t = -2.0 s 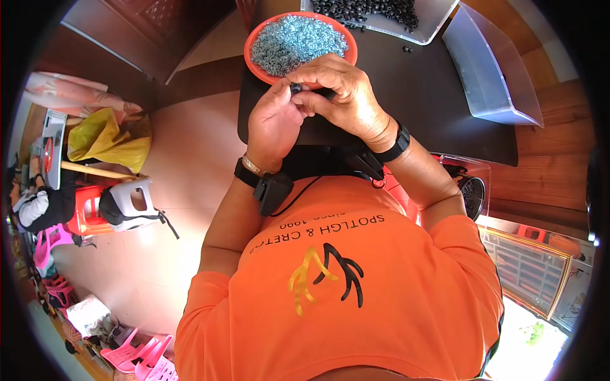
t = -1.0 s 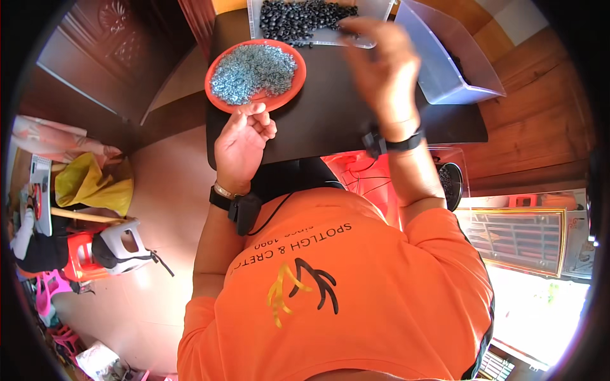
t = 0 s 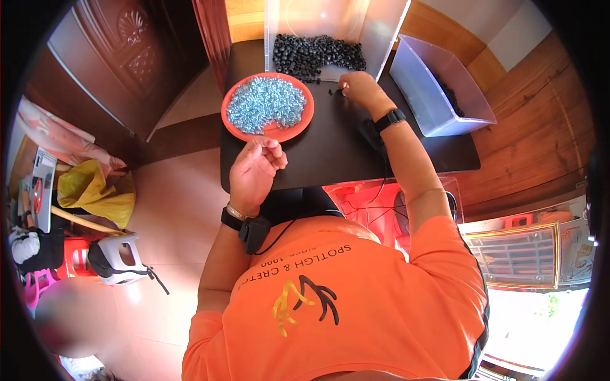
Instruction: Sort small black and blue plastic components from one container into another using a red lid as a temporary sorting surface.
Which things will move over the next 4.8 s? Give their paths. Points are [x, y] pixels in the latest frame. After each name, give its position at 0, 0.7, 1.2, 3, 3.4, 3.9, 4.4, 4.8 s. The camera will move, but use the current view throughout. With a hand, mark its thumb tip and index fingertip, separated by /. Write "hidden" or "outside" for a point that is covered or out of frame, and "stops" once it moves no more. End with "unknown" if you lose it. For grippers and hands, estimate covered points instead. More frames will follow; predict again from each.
handful of black plastic parts: hidden hidden hidden [316, 84] [337, 107] [346, 103] stops
left hand: [254, 145]/[271, 146] [257, 148]/[273, 147] [255, 147]/[272, 147] [343, 115]/[344, 118] [337, 112]/[339, 116] [323, 120]/[332, 125] [284, 145]/[299, 149] [287, 147]/[302, 150]
right hand: [344, 89]/[342, 86] [293, 78]/[282, 68] [320, 96]/[304, 80] [298, 76]/[294, 67] [322, 101]/[310, 94] [365, 96]/[358, 87] [365, 136]/[365, 126] [323, 124]/[319, 116]

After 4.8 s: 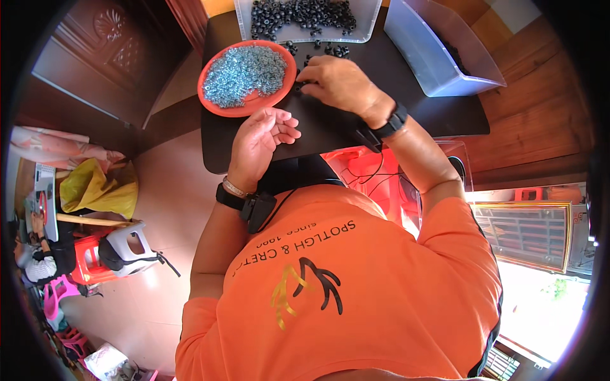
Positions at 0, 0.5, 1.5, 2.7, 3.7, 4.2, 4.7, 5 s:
small black plastic cap: [298, 86] [298, 85] [279, 124] [234, 123] [238, 123] [238, 125] [244, 124] [252, 120]
left hand: [268, 116]/[286, 118] [268, 115]/[286, 115] [270, 125]/[281, 124] [229, 125]/[243, 124] [234, 123]/[246, 123] [233, 124]/[245, 124] [238, 124]/[254, 120] [244, 121]/[262, 118]
right hand: [309, 88]/[305, 79] [307, 93]/[304, 82] [283, 133]/[283, 120] [272, 85]/[270, 81] [261, 79]/[257, 77] [260, 90]/[260, 86] [254, 89]/[251, 91] [266, 98]/[256, 96]

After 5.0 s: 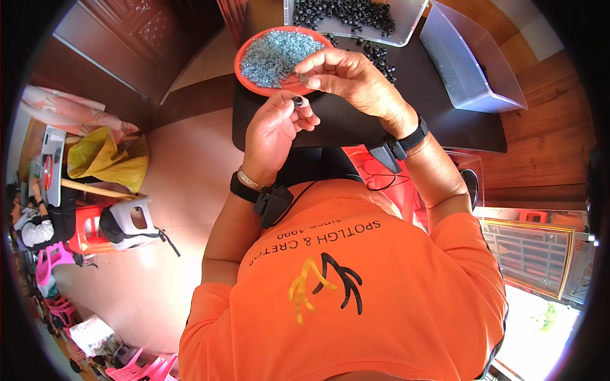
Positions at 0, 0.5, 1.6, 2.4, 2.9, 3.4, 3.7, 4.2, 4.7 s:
small black plastic cap: [297, 100] [308, 105] [308, 107] [310, 107] [313, 106] [313, 107] [314, 108] [310, 105] [310, 104]
tiny translucent blue piece: [300, 77] [308, 102] [308, 106] [311, 107] [313, 105] [313, 106] hidden hidden hidden
small black plastic plug: hidden hidden hidden [353, 74] [338, 93] [325, 97] [318, 102] [311, 101] [310, 100]
left hand: [285, 101]/[302, 101] [294, 105]/[311, 103] [298, 106]/[311, 108] [301, 107]/[315, 110] [303, 106]/[316, 108] [303, 106]/[317, 108] [302, 106]/[316, 108] [297, 99]/[312, 99] [300, 99]/[316, 96]
right hand: [310, 82]/[301, 78] [316, 105]/[307, 99] [383, 82]/[381, 73] [360, 73]/[359, 71] [347, 90]/[335, 88] [332, 95]/[323, 94] [325, 99]/[315, 97] [316, 111]/[314, 95] [316, 110]/[315, 92]

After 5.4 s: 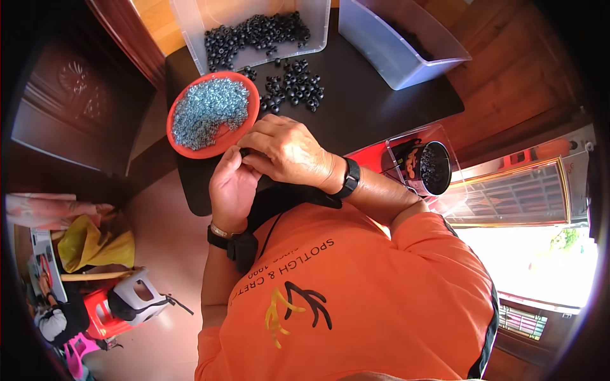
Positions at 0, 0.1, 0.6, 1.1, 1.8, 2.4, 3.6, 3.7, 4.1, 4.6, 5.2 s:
small black plastic cap: hidden hidden hidden [273, 53] [251, 145] [250, 154] [256, 162] [256, 161] [253, 161] [252, 165] [204, 166]
left hand: [232, 150]/[246, 142] [232, 151]/[247, 148] [233, 148]/[250, 149] [234, 150]/[251, 148] [237, 147]/[259, 136] [241, 156]/[249, 148] [242, 160]/[255, 149] [242, 161]/[254, 149] [242, 165]/[255, 155] [241, 166]/[252, 158] [197, 170]/[209, 162]
right hand: [253, 156]/[247, 141] [269, 130]/[262, 116] [316, 33]/[310, 28] [279, 55]/[276, 53] [259, 149]/[251, 134] [256, 166]/[246, 150] [260, 170]/[249, 155] [260, 171]/[248, 157] [259, 169]/[252, 157] [257, 173]/[252, 161] [236, 120]/[232, 117]

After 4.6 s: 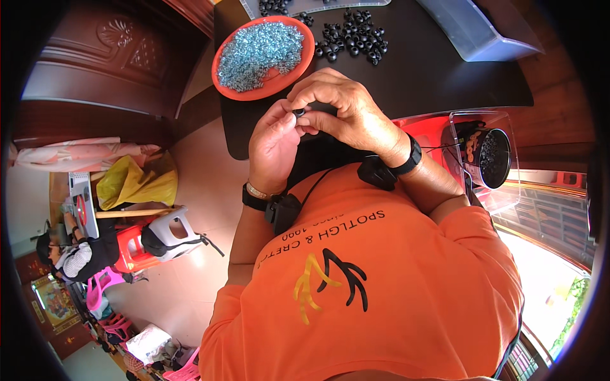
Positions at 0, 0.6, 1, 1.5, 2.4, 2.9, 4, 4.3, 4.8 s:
small black plastic cap: [298, 112] [247, 110] [252, 107] [263, 94] [273, 95] [269, 102] stops
tiny translucent blue piece: hidden hidden [270, 62] [264, 78] [273, 94] [269, 101] stops
left hand: [286, 112]/[299, 105] [239, 114]/[253, 106] [244, 112]/[257, 106] [252, 100]/[268, 91] [259, 100]/[276, 93] [259, 105]/[274, 102] stops
right hand: [303, 122]/[298, 108] [287, 66]/[282, 64] [276, 61]/[272, 56] [266, 75]/[265, 74] [292, 94]/[271, 86] [348, 37]/[342, 33] [376, 54]/[369, 46] [376, 56]/[376, 52] [370, 59]/[364, 50]

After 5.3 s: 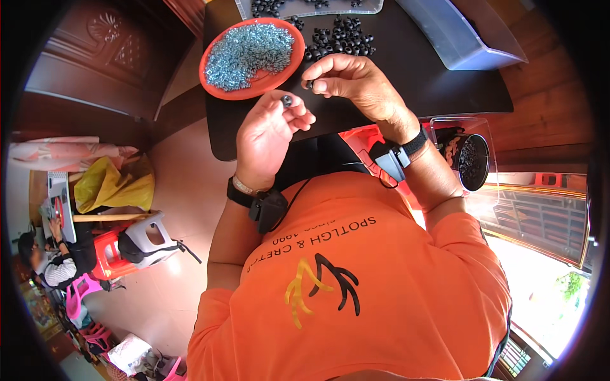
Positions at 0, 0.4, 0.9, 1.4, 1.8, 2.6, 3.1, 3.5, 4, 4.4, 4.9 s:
small black plastic plug: [310, 85] [304, 92] [305, 88] [301, 88] [302, 88] [294, 92] stops
left hand: [270, 103]/[291, 101] [275, 99]/[298, 101] [276, 99]/[295, 99] [275, 99]/[292, 98] [275, 99]/[293, 97] [276, 98]/[296, 97] [276, 97]/[293, 95] [279, 97]/[296, 98] [277, 96]/[295, 88] stops
right hand: [317, 86]/[307, 77] [311, 96]/[303, 89] [309, 95]/[300, 86] [306, 92]/[296, 84] [309, 89]/[300, 81] [303, 93]/[293, 87] [301, 92]/[291, 88] [302, 92]/[292, 86] [295, 108]/[287, 88] stops

